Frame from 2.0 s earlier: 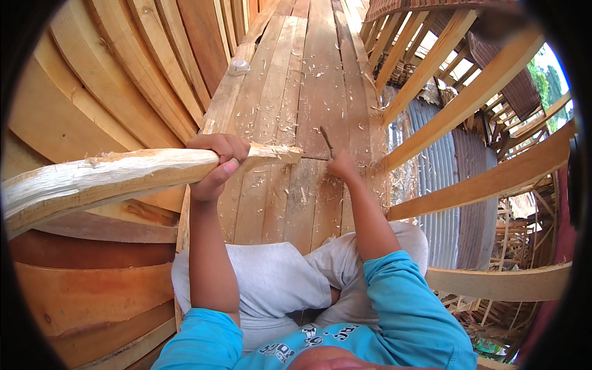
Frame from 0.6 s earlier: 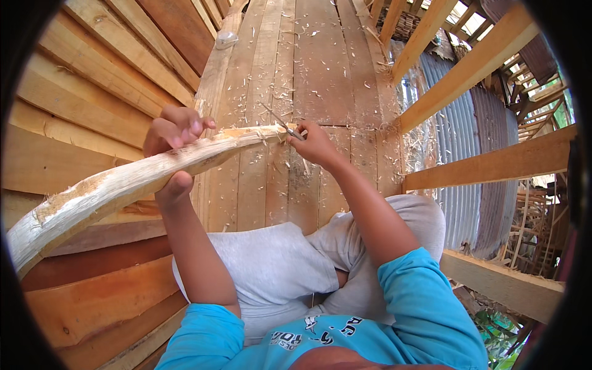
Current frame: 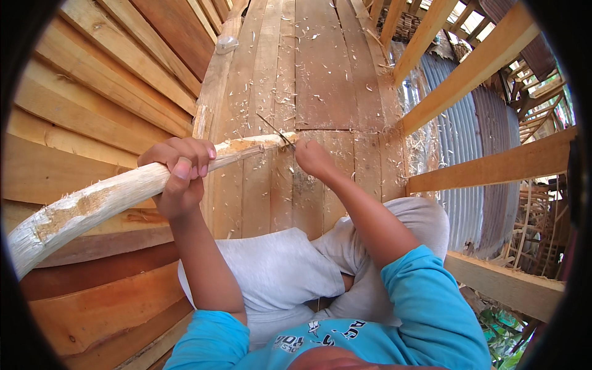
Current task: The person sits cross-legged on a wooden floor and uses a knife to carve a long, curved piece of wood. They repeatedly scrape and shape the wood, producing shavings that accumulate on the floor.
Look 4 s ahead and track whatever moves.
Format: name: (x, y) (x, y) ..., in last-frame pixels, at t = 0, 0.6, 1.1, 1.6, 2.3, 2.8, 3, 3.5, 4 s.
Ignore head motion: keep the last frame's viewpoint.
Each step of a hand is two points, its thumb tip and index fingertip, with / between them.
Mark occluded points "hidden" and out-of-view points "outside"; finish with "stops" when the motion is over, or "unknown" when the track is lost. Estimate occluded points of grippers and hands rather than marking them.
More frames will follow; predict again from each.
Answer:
long curved piece of wood: (153, 179) (152, 192) (156, 191) (152, 195) (151, 196) (154, 196) (154, 194) (156, 184) (151, 183)
carving knife: (284, 138) (284, 136) (288, 137) (276, 145) (273, 144) (273, 144) (277, 142) (286, 136) (285, 141)
left hand: (185, 168)/(178, 175) (196, 192)/(179, 192) (196, 196)/(179, 195) (193, 200)/(175, 197) (190, 199)/(174, 198) (188, 200)/(174, 199) (190, 197)/(176, 196) (189, 182)/(178, 183) (177, 184)/(170, 185)
right hand: (298, 139)/(302, 155) (299, 142)/(300, 152) (300, 145)/(303, 152) (293, 138)/(296, 154) (295, 139)/(299, 151) (295, 142)/(297, 150) (311, 147)/(312, 151) (300, 136)/(300, 149) (291, 137)/(294, 155)

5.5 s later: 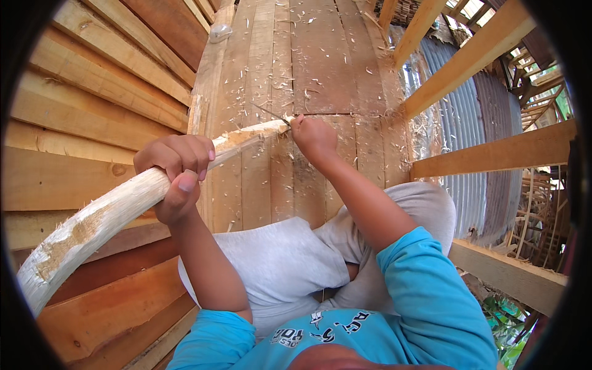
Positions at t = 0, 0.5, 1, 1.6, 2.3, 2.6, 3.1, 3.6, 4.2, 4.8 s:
long curved piece of wood: (150, 185) (144, 193) (142, 185) (140, 186) (142, 184) (140, 184) (139, 169) (139, 172) (148, 170) (148, 183)
carving knife: (282, 119) (304, 119) (296, 117) (284, 116) (406, 71) (329, 82) (277, 119) (271, 128) (283, 122) (288, 126)
left hand: (188, 178)/(174, 178) (183, 199)/(168, 190) (178, 191)/(165, 187) (177, 191)/(164, 186) (176, 187)/(165, 184) (172, 183)/(162, 181) (163, 161)/(155, 164) (162, 161)/(154, 165) (177, 164)/(167, 166) (184, 182)/(172, 181)
right hand: (299, 118)/(305, 136) (314, 114)/(323, 128) (301, 121)/(304, 132) (291, 119)/(297, 138) (374, 69)/(366, 86) (325, 87)/(324, 90) (289, 125)/(295, 143) (287, 121)/(292, 141) (295, 118)/(295, 136) (300, 123)/(302, 134)

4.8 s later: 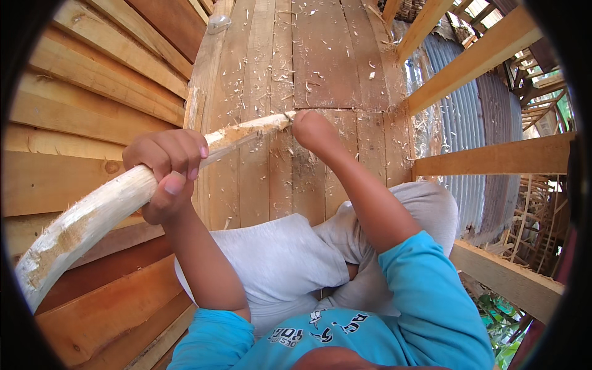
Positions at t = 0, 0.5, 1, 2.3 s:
carving knife: (290, 118) (282, 119) (276, 123) (288, 116)
left hand: (178, 182)/(165, 180) (180, 188)/(165, 185) (176, 192)/(160, 189) (164, 184)/(154, 180)

